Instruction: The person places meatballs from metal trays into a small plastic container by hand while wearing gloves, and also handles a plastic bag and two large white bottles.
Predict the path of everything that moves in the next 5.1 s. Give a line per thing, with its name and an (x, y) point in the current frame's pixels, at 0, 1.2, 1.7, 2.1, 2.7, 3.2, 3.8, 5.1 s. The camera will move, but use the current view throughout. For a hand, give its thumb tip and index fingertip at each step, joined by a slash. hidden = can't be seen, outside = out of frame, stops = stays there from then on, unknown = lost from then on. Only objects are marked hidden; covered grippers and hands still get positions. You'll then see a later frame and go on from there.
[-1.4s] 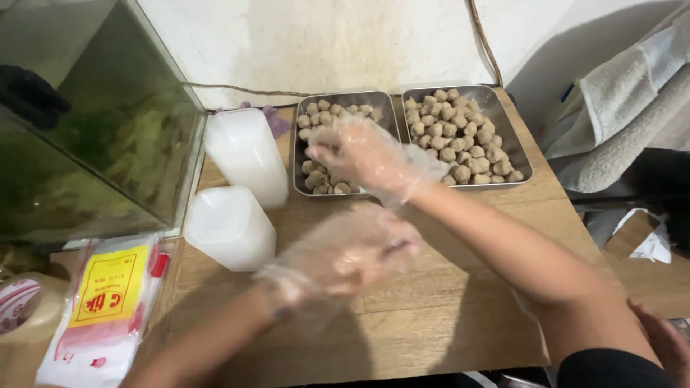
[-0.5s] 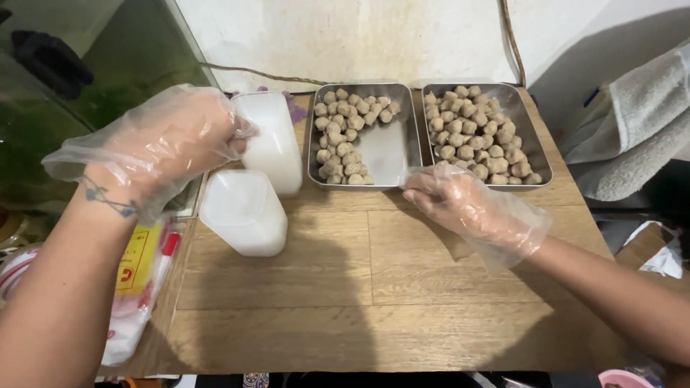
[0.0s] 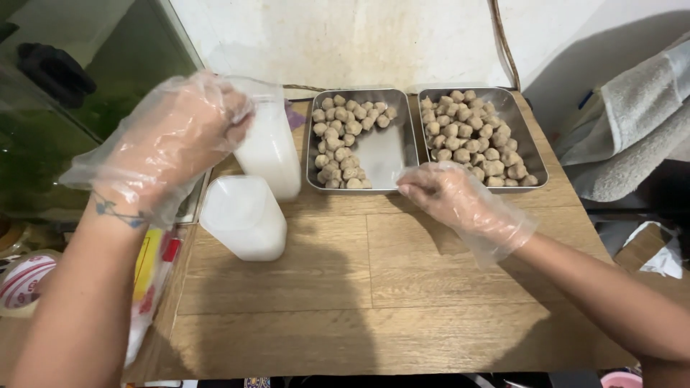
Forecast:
small clear plastic container: (253, 103) (391, 226) stops
meatball: hidden hidden hidden hidden hidden (386, 208) (392, 222) (392, 222)
left hand: (231, 126)/(230, 127) (365, 167)/(355, 166) (382, 189)/(384, 183) (402, 236)/(400, 236) (372, 168)/(368, 167) (390, 222)/(375, 234) (358, 161)/(352, 168) (369, 200)/(368, 203)
right hand: (405, 189)/(395, 181) (400, 208)/(395, 195) stops

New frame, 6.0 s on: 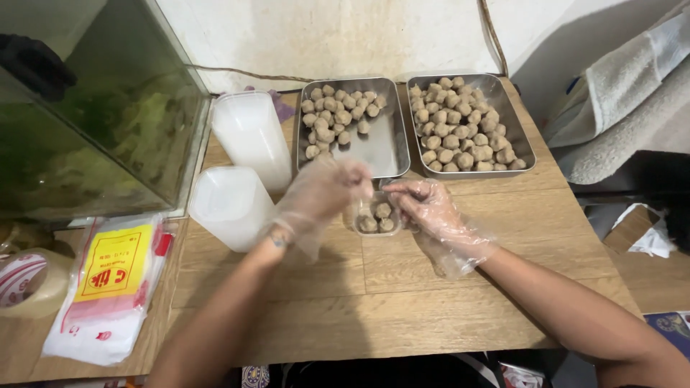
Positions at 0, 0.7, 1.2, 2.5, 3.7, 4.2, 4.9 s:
small clear plastic container: (244, 117) (244, 117) (244, 117) (244, 117) (244, 117) (244, 118) (376, 219)
translucent plastic lid: (223, 194) (225, 193) (226, 192) (372, 212) hidden hidden hidden
meatball: (363, 191) (365, 210) (365, 210) (365, 210) hidden hidden hidden
left hand: (377, 190)/(375, 185) (302, 235)/(318, 195) (228, 231)/(243, 155) (356, 214)/(349, 204) (238, 153)/(250, 140) (210, 149)/(208, 156) (354, 241)/(362, 242)
right hand: (394, 194)/(391, 184) (394, 193)/(388, 190) (395, 194)/(389, 191) (380, 249)/(368, 201) (378, 131)/(373, 131) (408, 165)/(401, 159) (399, 179)/(394, 174)

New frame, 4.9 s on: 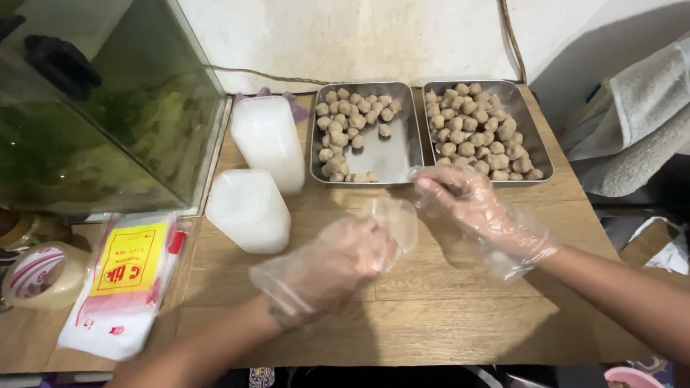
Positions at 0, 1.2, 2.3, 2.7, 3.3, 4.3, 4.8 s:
small clear plastic container: (390, 225) (404, 228) stops
meatball: hidden hidden hidden hidden (387, 208) (400, 242) (400, 242)
left hand: (366, 245)/(374, 247) (367, 168)/(360, 163) (397, 189)/(391, 197) (393, 136)/(383, 132) (402, 212)/(395, 215) (365, 146)/(367, 148) (393, 202)/(393, 204)
right hand: (413, 184)/(408, 180) (426, 209)/(421, 195) (404, 208)/(405, 197) (403, 209)/(404, 197) (402, 211)/(403, 198) stops

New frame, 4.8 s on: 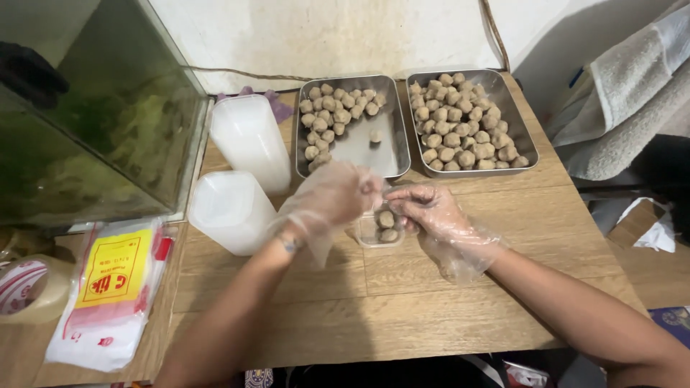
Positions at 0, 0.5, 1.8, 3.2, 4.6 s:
translucent plastic lid: (222, 199) (222, 199) (222, 199) (223, 196) (372, 216)
meatball: (371, 196) hidden (370, 240) (370, 240) hidden
left hand: (379, 197)/(379, 199) (371, 229)/(365, 222) (388, 218)/(393, 205) (228, 243)/(234, 163) (391, 261)/(375, 181)
right hand: (392, 209)/(392, 196) (389, 208)/(388, 197) (390, 212)/(388, 198) (394, 209)/(390, 203) (367, 255)/(364, 186)

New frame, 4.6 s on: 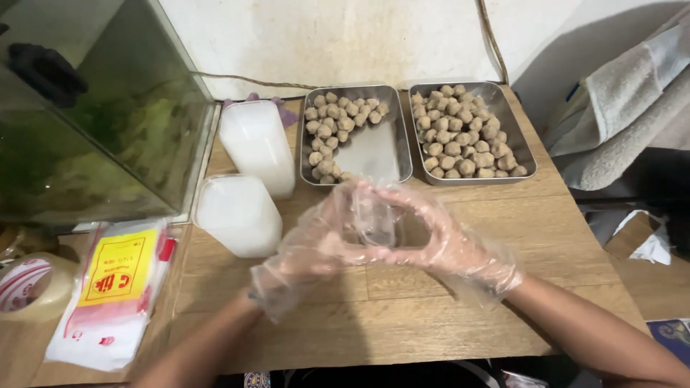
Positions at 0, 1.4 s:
small clear plastic container: (376, 226) (540, 300)
translucent plastic lid: (374, 217) (541, 298)
left hand: (393, 260)/(378, 183) (448, 264)/(445, 247)
right hand: (370, 254)/(368, 186) (337, 104)/(330, 101)

